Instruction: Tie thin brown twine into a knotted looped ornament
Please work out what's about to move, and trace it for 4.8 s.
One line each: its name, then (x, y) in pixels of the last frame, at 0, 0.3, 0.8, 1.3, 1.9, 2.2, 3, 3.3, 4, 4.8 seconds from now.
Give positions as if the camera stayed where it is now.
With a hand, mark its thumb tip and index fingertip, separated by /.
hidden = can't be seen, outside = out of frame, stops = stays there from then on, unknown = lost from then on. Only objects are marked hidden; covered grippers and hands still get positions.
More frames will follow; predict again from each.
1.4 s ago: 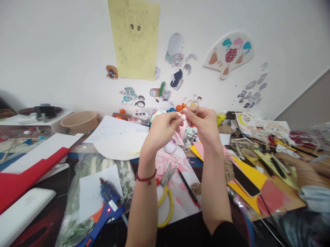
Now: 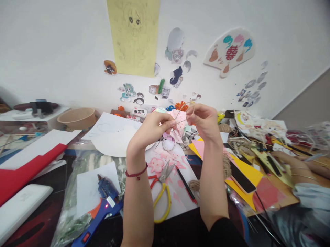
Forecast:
thin brown twine piece: (182, 115) (185, 115) (186, 113) (187, 112) (184, 114) (186, 109) (196, 102) (194, 101) (184, 94) (194, 99)
left hand: (176, 122)/(172, 132) (176, 120)/(171, 131) (172, 116)/(173, 125) (173, 116)/(174, 125) (171, 115)/(171, 124) (173, 116)/(174, 124) (185, 116)/(184, 124) (182, 115)/(182, 123) (178, 109)/(178, 119) (182, 110)/(181, 119)
right hand: (187, 116)/(187, 115) (197, 109)/(198, 114) (197, 102)/(198, 109) (199, 106)/(201, 110) (196, 110)/(196, 115) (192, 115)/(188, 107) (184, 109)/(186, 111) (183, 111)/(183, 113) (179, 108)/(180, 108) (181, 107)/(181, 108)

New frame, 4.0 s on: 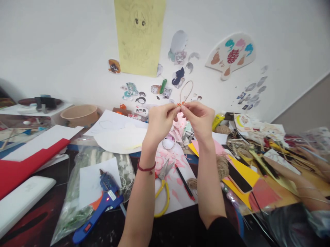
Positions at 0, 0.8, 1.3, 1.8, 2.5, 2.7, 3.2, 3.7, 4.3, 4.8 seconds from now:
thin brown twine piece: (186, 93) (195, 99) (198, 99) (194, 102) (187, 105) (186, 106) (183, 104) stops
left hand: (180, 107)/(180, 118) (184, 109)/(182, 118) (183, 109)/(181, 111) (175, 110)/(176, 112) (182, 112)/(175, 114) (183, 112)/(177, 112) (176, 108)/(175, 108) (175, 106)/(174, 106) stops
right hand: (181, 107)/(182, 107) (183, 106)/(183, 107) (184, 106)/(185, 107) (183, 110)/(185, 110) (176, 116)/(176, 116) (176, 116)/(175, 116) (178, 114)/(178, 114) (181, 113)/(182, 113) (184, 109)/(186, 110) (181, 111)/(182, 111)

